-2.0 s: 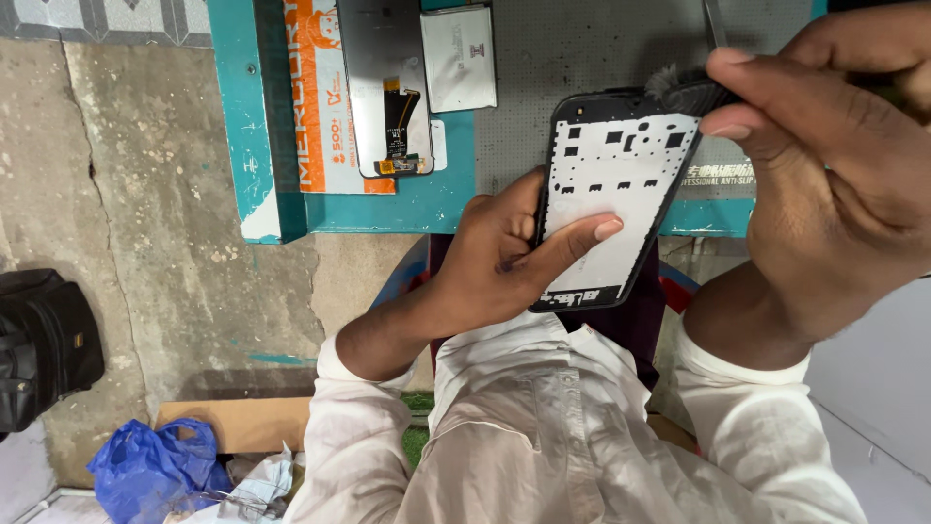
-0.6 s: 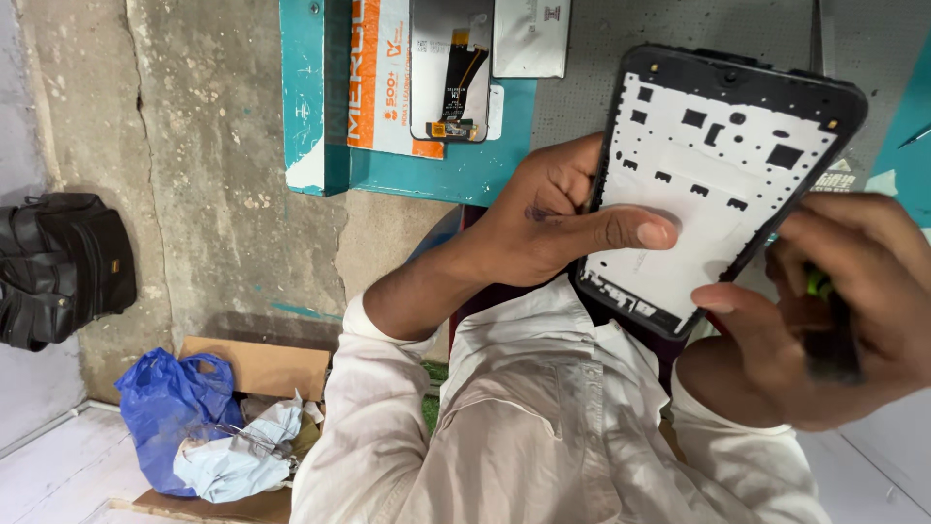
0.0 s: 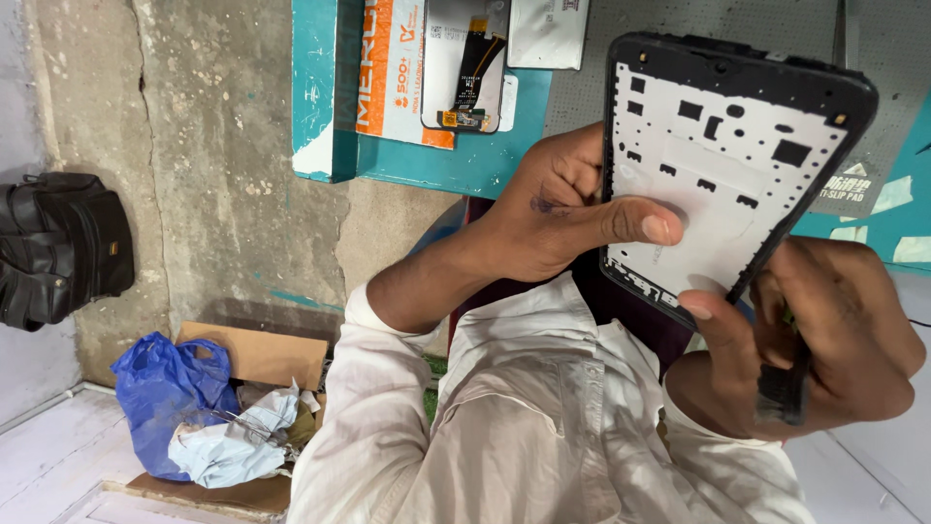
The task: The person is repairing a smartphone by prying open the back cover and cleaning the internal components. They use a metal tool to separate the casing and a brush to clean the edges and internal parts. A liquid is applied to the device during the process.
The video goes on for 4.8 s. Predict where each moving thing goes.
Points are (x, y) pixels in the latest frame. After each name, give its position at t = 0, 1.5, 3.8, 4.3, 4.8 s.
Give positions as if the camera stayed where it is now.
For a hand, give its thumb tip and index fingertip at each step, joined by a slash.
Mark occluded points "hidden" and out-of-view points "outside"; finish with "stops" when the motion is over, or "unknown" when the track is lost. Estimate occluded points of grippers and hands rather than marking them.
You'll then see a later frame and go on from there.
black smartphone frame with silver inner plate: (720, 182) (723, 171) (638, 197) (571, 191) (550, 208)
green and black toothbrush: (786, 371) (929, 293) hidden (829, 132) (843, 130)
left hand: (661, 227)/(680, 169) (663, 188)/(703, 177) (627, 310)/(637, 173) (522, 201)/(614, 138) (506, 232)/(589, 187)
right hand: (675, 287)/(768, 247) (890, 221)/(863, 204) unknown

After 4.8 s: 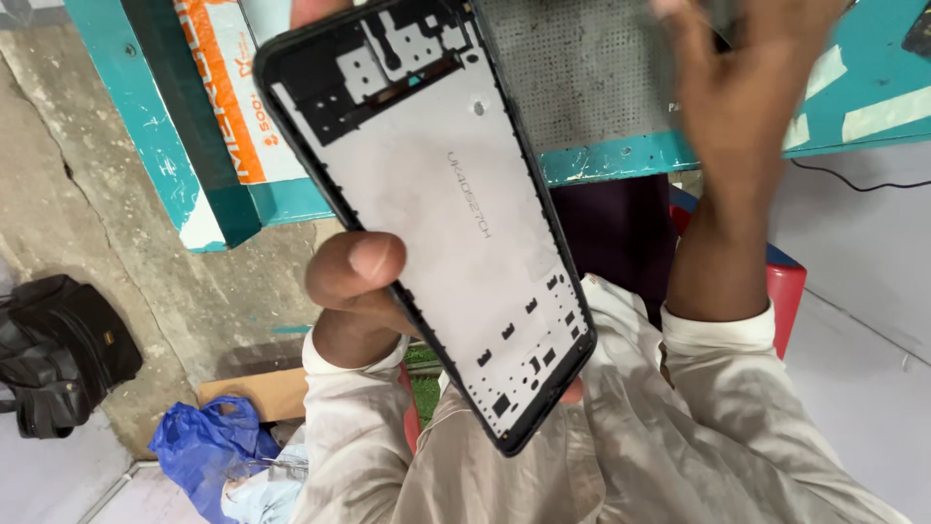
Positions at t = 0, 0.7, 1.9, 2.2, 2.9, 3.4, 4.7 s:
black smartphone frame with silver inner plate: (433, 211) (471, 196) (550, 227) (507, 210) (556, 240) (523, 217) (569, 74)
green and black toothbrush: (720, 29) (639, 237) (621, 133) (623, 243) (642, 87) outside outside
left hand: (393, 251)/(469, 175) (532, 320)/(469, 237) (561, 317)/(496, 202) (518, 349)/(498, 234) (545, 375)/(533, 248) (522, 373)/(499, 205) (495, 106)/(476, 60)
right hand: (657, 29)/outside (663, 237)/(675, 220) (625, 179)/(613, 136) (611, 244)/(603, 205) (640, 154)/(628, 113) (716, 50)/(719, 3) (662, 48)/(719, 8)

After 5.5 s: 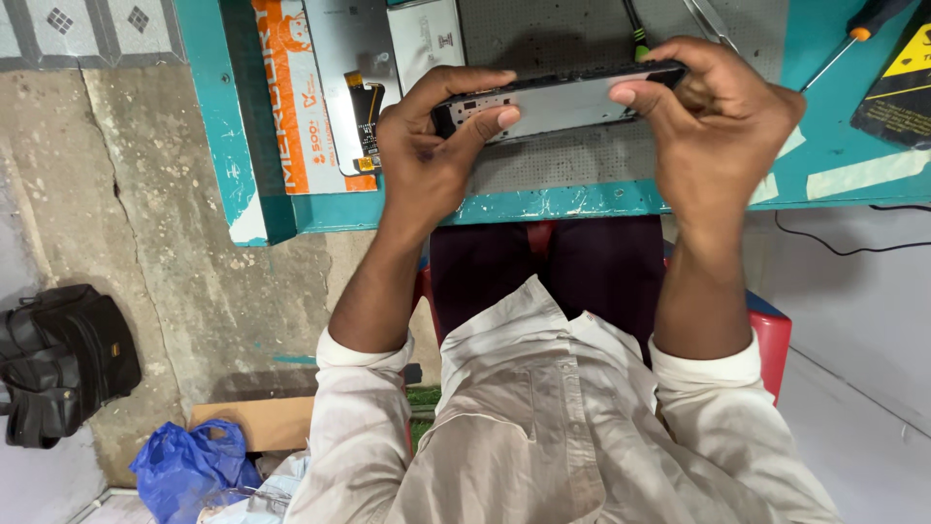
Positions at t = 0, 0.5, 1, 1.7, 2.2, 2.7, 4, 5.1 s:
black smartphone frame with silver inner plate: (560, 102) (558, 66) (549, 93) (543, 85) (554, 86) (567, 64) (530, 129) (531, 115)
green and black toothbrush: (639, 41) (639, 41) (639, 41) (639, 41) (639, 41) (639, 41) (655, 55) (770, 18)
metal tweezers: (708, 25) (708, 25) (708, 25) (708, 25) (708, 25) (708, 25) (708, 25) outside
left hand: (513, 115)/(502, 81) (506, 73)/(498, 44) (502, 100)/(492, 83) (500, 94)/(484, 80) (493, 94)/(490, 76) (523, 127)/(504, 88) (550, 233)/(538, 62) (536, 232)/(543, 43)
right hand: (617, 76)/(649, 49) (618, 56)/(642, 36) (591, 95)/(621, 61) (585, 100)/(613, 52) (629, 81)/(638, 40) (647, 45)/outside (618, 95)/(662, 45) (702, 19)/outside

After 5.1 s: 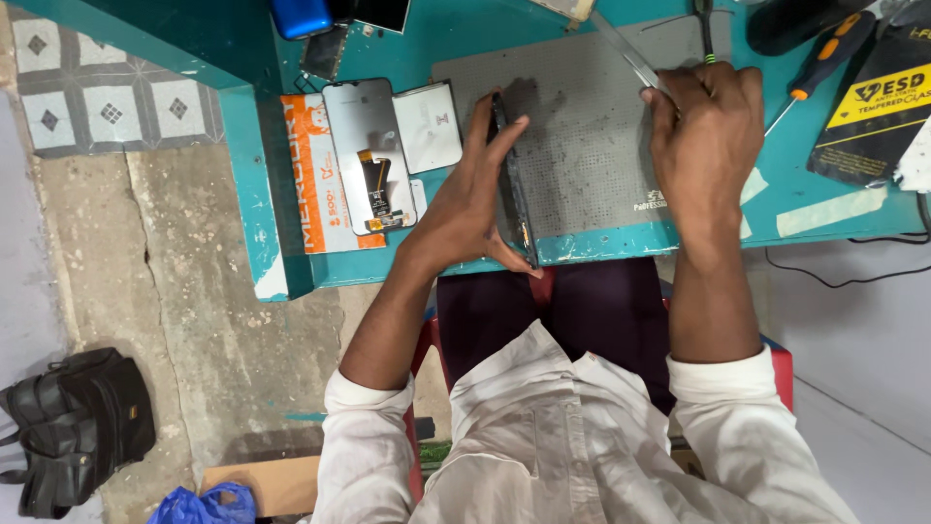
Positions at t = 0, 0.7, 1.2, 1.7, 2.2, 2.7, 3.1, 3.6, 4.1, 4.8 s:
black smartphone frame with silver inner plate: (515, 182) (513, 176) (510, 173) (510, 171) (509, 173) (508, 177) (508, 177) (509, 160) (505, 154) (498, 159)
metal tweezers: (633, 58) (586, 66) (559, 53) (549, 62) (560, 102) (564, 124) (573, 155) (565, 141) (601, 158) (594, 165)
left hand: (529, 285)/(520, 123) (525, 280)/(488, 105) (529, 278)/(486, 104) (530, 278)/(488, 104) (532, 276)/(488, 103) (529, 274)/(487, 105) (526, 270)/(483, 109) (525, 243)/(485, 97) (519, 241)/(485, 94) (511, 227)/(482, 101)
right hand: (655, 98)/(666, 78) (551, 97)/(588, 58) (524, 85)/(545, 54) (520, 84)/(536, 59) (521, 125)/(540, 104) (523, 138)/(540, 121) (525, 175)/(543, 154) (528, 146)/(544, 132) (546, 189)/(560, 170) (549, 199)/(564, 179)

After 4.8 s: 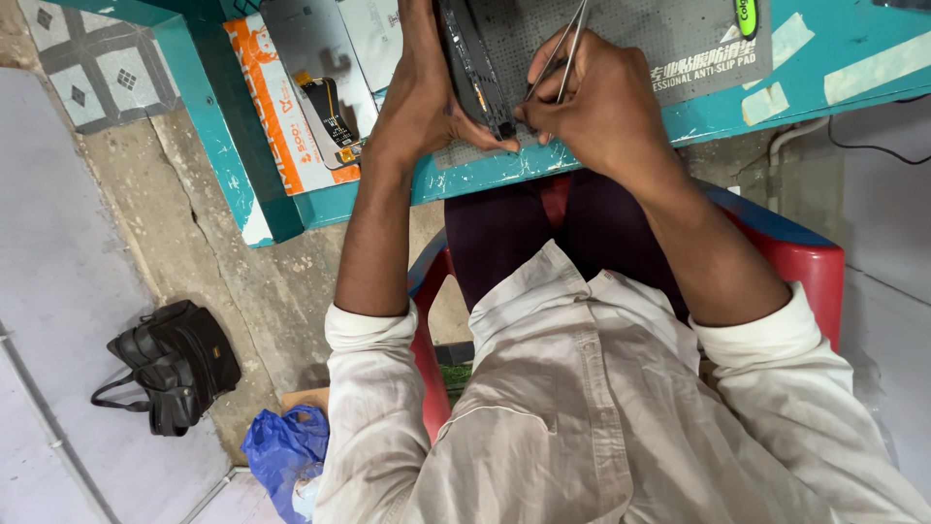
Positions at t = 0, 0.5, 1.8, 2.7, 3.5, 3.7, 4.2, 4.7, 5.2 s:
black smartphone frame with silver inner plate: (471, 61) (452, 69) (446, 105) (434, 129) (460, 113) (464, 113) (446, 99) (469, 108) (472, 121)
green and black toothbrush: (746, 17) (746, 17) (595, 6) (510, 29) (484, 68) (462, 162) outside stops
metal tweezers: (564, 51) (632, 15) (493, 23) stops
left hand: (504, 142)/outside (509, 199)/outside (441, 45)/outside (407, 235)/(439, 21) (450, 252)/(414, 25) (464, 251)/(407, 28) (508, 229)/(378, 27) (518, 234)/(398, 35) (520, 248)/(403, 49)
right hand: (526, 105)/(541, 74) (580, 82)/(608, 6) (595, 24)/outside (604, 30)/(544, 37) (540, 98)/(522, 113) (533, 199)/(520, 197) outside unknown

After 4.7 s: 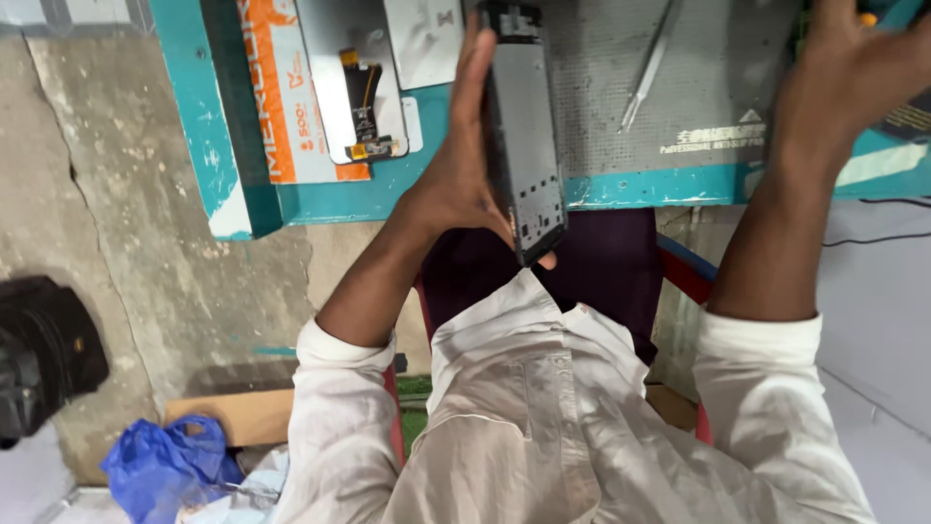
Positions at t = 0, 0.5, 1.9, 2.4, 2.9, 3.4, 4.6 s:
black smartphone frame with silver inner plate: (524, 134) (543, 152) (545, 148) (546, 149) (540, 140) (531, 139) (502, 126)
black glue cleaner bottle: hidden (685, 32) (679, 41) (675, 46) (676, 49) (673, 57) (667, 79)
left hand: (538, 263)/(476, 45) (547, 280)/(516, 71) (541, 282)/(522, 77) (538, 273)/(521, 74) (543, 275)/(512, 67) (542, 268)/(494, 60) (550, 262)/(441, 54)

